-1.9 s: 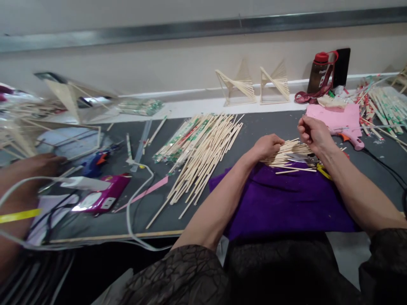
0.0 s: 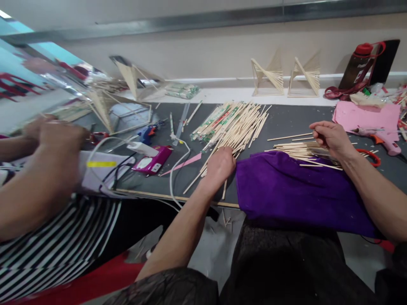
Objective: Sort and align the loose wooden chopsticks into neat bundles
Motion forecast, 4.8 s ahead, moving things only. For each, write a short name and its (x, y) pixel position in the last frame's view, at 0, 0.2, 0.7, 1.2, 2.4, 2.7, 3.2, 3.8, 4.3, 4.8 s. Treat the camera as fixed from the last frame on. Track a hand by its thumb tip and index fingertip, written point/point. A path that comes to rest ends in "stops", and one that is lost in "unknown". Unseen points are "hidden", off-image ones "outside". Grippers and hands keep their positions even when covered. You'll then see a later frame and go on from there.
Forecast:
small bunch of wooden chopsticks: (223, 157) (227, 149) (224, 127) (235, 87) (282, 115) (289, 128) (294, 124) (285, 121) (292, 124) (304, 127)
left hand: (230, 156)/(233, 153) (233, 144)/(234, 150) (230, 129)/(231, 128) (239, 88)/(244, 88) (276, 108)/(279, 104) (295, 115)/(297, 119) (313, 119)/(305, 124) (296, 110)/(293, 118) (309, 120)/(303, 126) (320, 133)/(312, 136)
right hand: (314, 129)/(311, 127) (314, 130)/(310, 128) (311, 132)/(309, 131) (309, 134)/(306, 134) (316, 122)/(318, 132) (318, 118)/(319, 127) (309, 121)/(313, 133) (349, 98)/(347, 114) (320, 119)/(322, 119) (318, 117)/(314, 120)

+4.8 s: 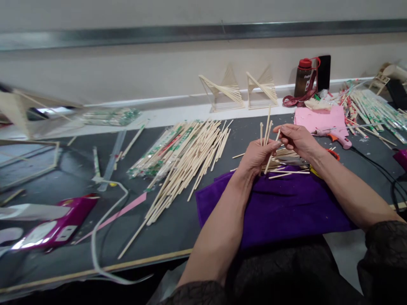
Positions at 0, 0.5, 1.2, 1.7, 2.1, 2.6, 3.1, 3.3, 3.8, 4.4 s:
small bunch of wooden chopsticks: (266, 140) (268, 139) (268, 139) (265, 139) (264, 138) (259, 134) (267, 133) (269, 133) (254, 125) (264, 138)
left hand: (283, 142)/(276, 147) (283, 141)/(278, 148) (282, 140)/(280, 148) (278, 137)/(279, 147) (279, 140)/(276, 147) (273, 144)/(270, 147) unknown
right hand: (277, 128)/(275, 131) (276, 133)/(275, 134) (277, 134)/(275, 134) (287, 129)/(284, 130) (283, 125)/(285, 132) (285, 125)/(288, 132) (285, 131)/(281, 127) (282, 124)/(280, 129) (283, 124)/(288, 129) (281, 136)/(281, 141)

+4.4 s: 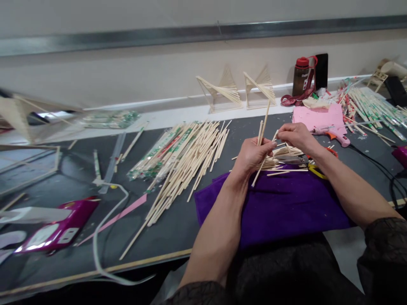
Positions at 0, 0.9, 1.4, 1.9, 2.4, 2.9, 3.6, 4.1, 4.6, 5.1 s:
small bunch of wooden chopsticks: (262, 137) (257, 141) (232, 134) (227, 129) (239, 127) (234, 126) (240, 131) (257, 134) (271, 144) (269, 146)
left hand: (276, 144)/(272, 149) (267, 135)/(270, 140) (243, 122)/(246, 128) (239, 119)/(238, 129) (256, 124)/(253, 129) (247, 119)/(244, 128) (252, 128)/(248, 133) (266, 136)/(270, 138) (279, 144)/(283, 149) (277, 142)/(276, 147)
right hand: (279, 135)/(279, 141) (286, 134)/(280, 130) (281, 131)/(281, 135) (266, 148)/(267, 152) (274, 145)/(267, 150) (274, 146)/(264, 145) (277, 137)/(277, 138) (279, 125)/(283, 130) (275, 131)/(278, 134) (274, 131)/(275, 134)

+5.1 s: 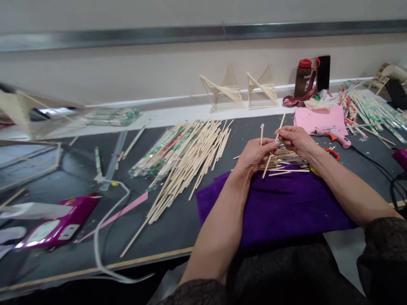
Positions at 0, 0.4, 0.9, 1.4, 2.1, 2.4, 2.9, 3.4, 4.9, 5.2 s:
small bunch of wooden chopsticks: (272, 146) (273, 147) (268, 151) (263, 142) (272, 142) (276, 142) (271, 150) (273, 150) (279, 154) (279, 154)
left hand: (280, 142)/(278, 147) (281, 148)/(278, 150) (279, 144)/(275, 149) (268, 143)/(269, 146) (276, 140)/(275, 143) (280, 141)/(277, 145) (277, 139)/(279, 143) (279, 139)/(283, 143) (284, 143)/(281, 149) (285, 142)/(281, 150)
right hand: (277, 131)/(278, 134) (285, 122)/(285, 124) (294, 115)/(296, 122) (281, 128)/(281, 131) (278, 133)/(276, 132) (280, 134)/(278, 135) (279, 130)/(280, 134) (282, 133)/(283, 135) (279, 136)/(276, 136) (278, 137)/(276, 136)

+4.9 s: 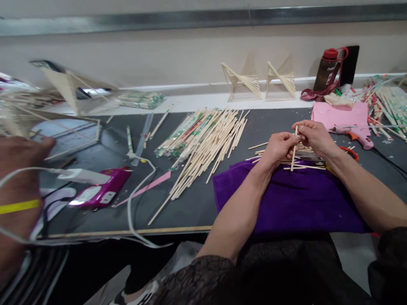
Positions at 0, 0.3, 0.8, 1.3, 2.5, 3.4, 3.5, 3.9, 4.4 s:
small bunch of wooden chopsticks: (294, 147) (295, 148) (289, 136) hidden hidden hidden hidden hidden hidden
handful of wooden chopsticks: hidden hidden hidden (227, 136) (222, 100) (265, 127) (265, 128) (275, 132) (279, 131)
left hand: (301, 136)/(298, 143) (302, 136)/(297, 144) (295, 136)/(293, 139) (244, 128)/(240, 126) (223, 96)/(229, 99) (255, 122)/(255, 118) (260, 124)/(260, 118) (280, 127)/(281, 120) (285, 128)/(291, 128)
right hand: (296, 129)/(293, 129) (295, 130)/(294, 129) (310, 121)/(311, 121) (304, 115)/(309, 126) (300, 122)/(305, 129) (300, 121)/(299, 129) (299, 119)/(298, 129) (297, 119)/(299, 132) (299, 118)/(301, 128)

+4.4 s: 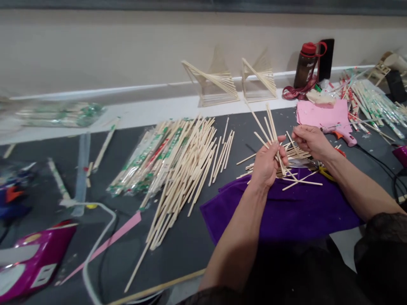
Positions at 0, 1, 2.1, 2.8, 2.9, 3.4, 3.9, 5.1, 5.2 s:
handful of wooden chopsticks: (272, 144) (268, 142) (278, 141) (274, 146) (274, 148) (275, 148) (275, 150) (234, 143) (237, 144)
left hand: (279, 140)/(284, 139) (272, 139)/(278, 138) (272, 147)/(271, 149) (275, 151)/(272, 154) (274, 152)/(271, 154) (279, 152)/(275, 157) (279, 151)/(275, 158) (228, 132)/(235, 121) (231, 132)/(238, 122)
right hand: (293, 129)/(294, 138) (288, 140)/(288, 146) (301, 125)/(298, 130) (298, 131)/(293, 132) (299, 131)/(293, 132) (301, 129)/(297, 132) (299, 130)/(296, 134) (282, 151)/(286, 156) (282, 153)/(284, 156)

